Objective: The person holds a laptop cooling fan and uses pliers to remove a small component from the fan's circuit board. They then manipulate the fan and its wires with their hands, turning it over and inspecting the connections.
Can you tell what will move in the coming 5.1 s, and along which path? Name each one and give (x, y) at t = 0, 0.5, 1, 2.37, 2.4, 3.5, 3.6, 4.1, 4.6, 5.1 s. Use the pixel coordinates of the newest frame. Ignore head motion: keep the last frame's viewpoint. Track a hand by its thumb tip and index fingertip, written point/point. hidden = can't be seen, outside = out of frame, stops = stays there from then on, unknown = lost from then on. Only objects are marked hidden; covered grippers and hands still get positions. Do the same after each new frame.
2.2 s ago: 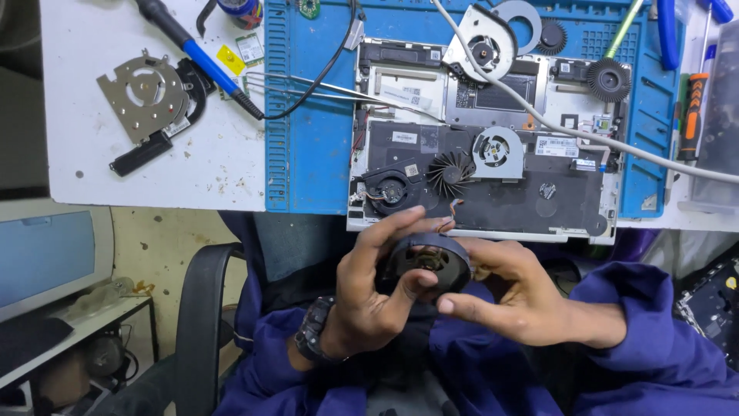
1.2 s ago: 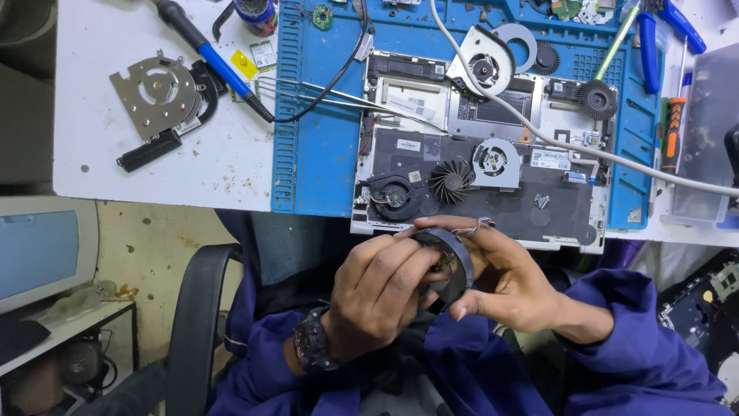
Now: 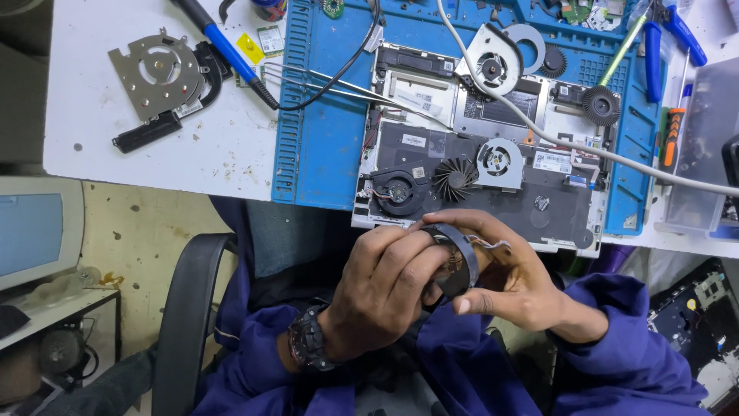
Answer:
grey and black fan housing with yellow hub: (450, 261) (453, 260) (447, 256) (437, 259) (437, 260) (403, 249) (401, 248) (391, 220) (353, 203) (351, 190)
blue-handled cutting pliers: (669, 40) (669, 40) (669, 40) (669, 40) (669, 40) (669, 40) (669, 40) (669, 36) (709, 22) (442, 245)
left hand: (441, 278)/(442, 246) (442, 267)/(440, 251) (436, 280)/(433, 250) (428, 262)/(435, 248) (428, 262)/(433, 248) (397, 266)/(393, 217) (396, 267)/(386, 216) (387, 248)/(376, 182) (353, 228)/(339, 185) (349, 210)/(334, 183)
right hand: (454, 306)/(431, 217) (475, 292)/(433, 204) (469, 282)/(429, 211) (436, 307)/(433, 219) (436, 308)/(431, 221) (529, 239)/(536, 146) (611, 139)/(629, 70) (636, 68)/(680, 2) (673, 63)/outside (424, 278)/(425, 212)

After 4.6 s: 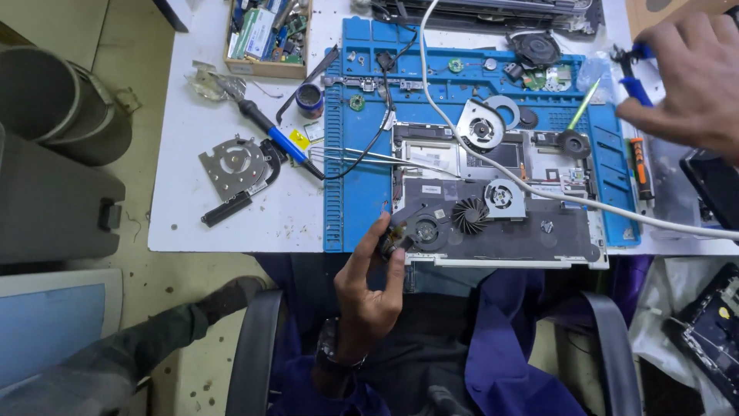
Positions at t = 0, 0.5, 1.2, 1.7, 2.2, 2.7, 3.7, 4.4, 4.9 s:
grey and black fan housing with yellow hub: (397, 235) (393, 226) (399, 225) (398, 224) (399, 224) (364, 226) (352, 215) stops
blue-handled cutting pliers: (637, 72) (475, 256) (449, 241) (453, 237) (458, 235) (469, 201) (464, 239) (450, 253) (450, 253)
left hand: (401, 254)/(387, 220) (394, 241)/(384, 218) (397, 238)/(393, 217) (404, 239)/(395, 219) (405, 238)/(398, 218) (377, 238)/(347, 215) (360, 231)/(336, 207) (371, 237)/(371, 247) (373, 238)/(322, 187)
right hand: (621, 102)/(645, 46) (465, 286)/(458, 231) (442, 267)/(446, 219) (453, 243)/(457, 221) (455, 251)/(462, 221) (457, 219)/(473, 177) (452, 265)/(460, 216) (452, 280)/(451, 235) (452, 281)/(451, 232)

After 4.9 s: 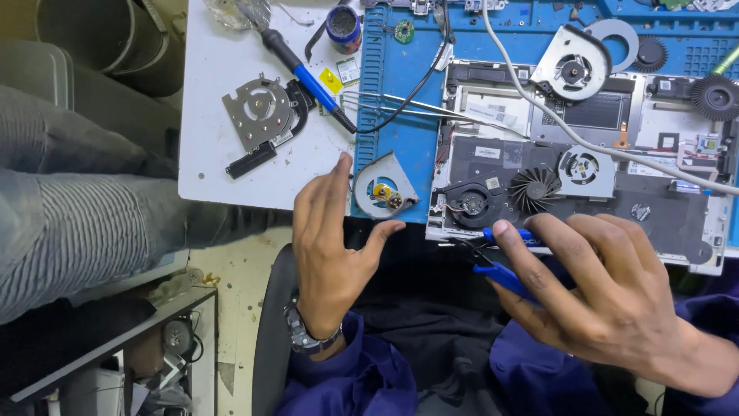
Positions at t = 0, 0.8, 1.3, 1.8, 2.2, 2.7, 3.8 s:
grey and black fan housing with yellow hub: (383, 188) (380, 199) (389, 204) (398, 209) (399, 218) (399, 221) (399, 224)
blue-handled cutting pliers: (494, 254) (471, 233) (443, 217) (451, 220) (456, 227) (456, 232) (463, 233)
left hand: (405, 221)/(345, 160) (406, 214)/(368, 182) (412, 220)/(380, 191) (413, 221)/(400, 209) (416, 228)/(402, 229) (416, 230)/(409, 233) (420, 234)/(407, 238)
right hand: (492, 286)/(500, 231) (459, 265)/(470, 200) (437, 249)/(438, 188) (448, 250)/(444, 192) (458, 258)/(452, 201) (450, 260)/(456, 206) (454, 264)/(466, 203)

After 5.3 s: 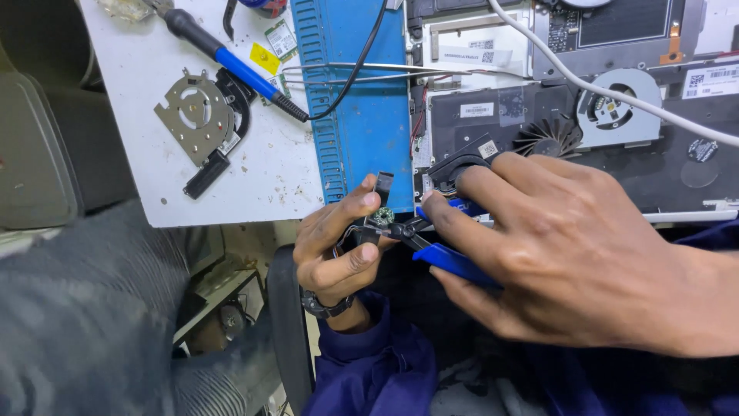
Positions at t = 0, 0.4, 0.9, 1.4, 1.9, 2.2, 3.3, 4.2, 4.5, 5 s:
grey and black fan housing with yellow hub: (372, 217) (374, 216) (372, 218) (377, 215) (376, 215) (378, 216) (377, 214) (357, 212) (326, 211) (327, 212)
blue-handled cutting pliers: (439, 236) (437, 231) (437, 238) (441, 232) (436, 236) (434, 241) (435, 235) (453, 221) (448, 220) (440, 233)
left hand: (400, 227)/(371, 249) (399, 230)/(374, 248) (403, 232)/(377, 250) (397, 230)/(377, 248) (399, 234)/(376, 250) (402, 233)/(378, 250) (398, 223)/(374, 248) (411, 250)/(302, 203) (372, 251)/(270, 182) (278, 248)/(288, 235)
right hand: (432, 276)/(434, 197) (430, 269)/(436, 197) (430, 268)/(438, 206) (433, 269)/(439, 195) (426, 269)/(437, 201) (424, 266)/(441, 213) (427, 263)/(438, 200) (445, 260)/(448, 183) (445, 267)/(450, 188) (437, 277)/(437, 197)

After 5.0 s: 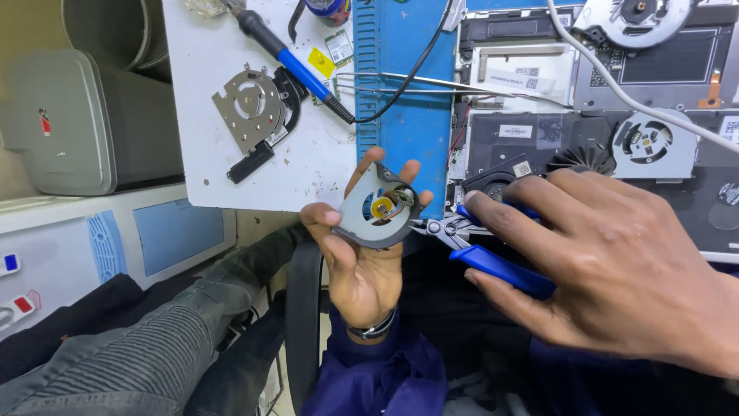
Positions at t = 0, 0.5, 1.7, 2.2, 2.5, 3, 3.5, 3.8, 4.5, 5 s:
grey and black fan housing with yellow hub: (378, 208) (393, 227) (433, 226) (439, 225) (437, 225) (437, 228) (429, 227) (424, 229) (424, 233) (428, 235)
blue-handled cutting pliers: (479, 240) (475, 239) (494, 235) (497, 233) (502, 229) (497, 233) (494, 234) (494, 239) (488, 232) (492, 233)
left hand: (330, 235)/(339, 225) (377, 270)/(361, 221) (426, 270)/(435, 240) (426, 272)/(441, 243) (423, 275)/(440, 244) (426, 272)/(441, 243) (424, 270)/(435, 232) (418, 270)/(427, 229) (418, 280)/(431, 223) (452, 299)/(428, 209)
right hand: (472, 281)/(480, 206) (471, 278)/(474, 211) (483, 269)/(490, 202) (494, 271)/(490, 204) (501, 263)/(493, 202) (496, 269)/(491, 202) (494, 268)/(487, 210) (505, 268)/(490, 218) (484, 264)/(481, 211) (490, 270)/(485, 204)

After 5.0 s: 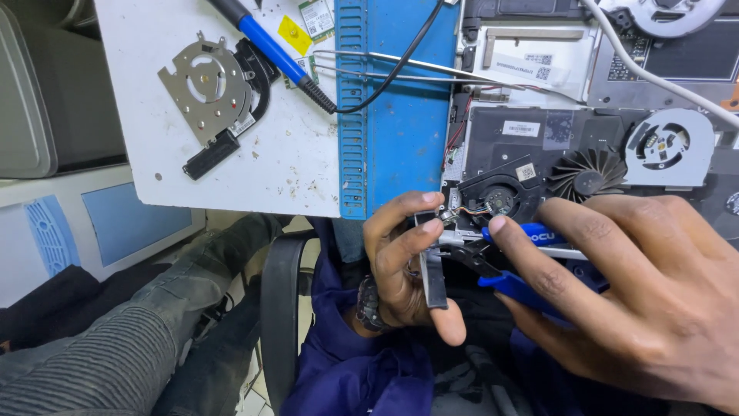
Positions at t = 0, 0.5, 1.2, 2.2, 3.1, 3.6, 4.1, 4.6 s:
grey and black fan housing with yellow hub: (430, 260) (430, 260) (433, 259) (419, 253) (413, 252) stops
blue-handled cutting pliers: (503, 259) (502, 256) (503, 258) (494, 266) (481, 272) (483, 270) (479, 269) (476, 268)
left hand: (459, 338)/(430, 229) (456, 333)/(437, 232) (462, 335)/(437, 227) (450, 330)/(402, 235) (441, 334)/(390, 237) stops
right hand: (499, 300)/(497, 226) (498, 299)/(495, 226) (502, 295)/(497, 227) (484, 307)/(499, 231) (468, 303)/(494, 248) (474, 304)/(494, 237) (470, 304)/(490, 239) (464, 303)/(489, 246)

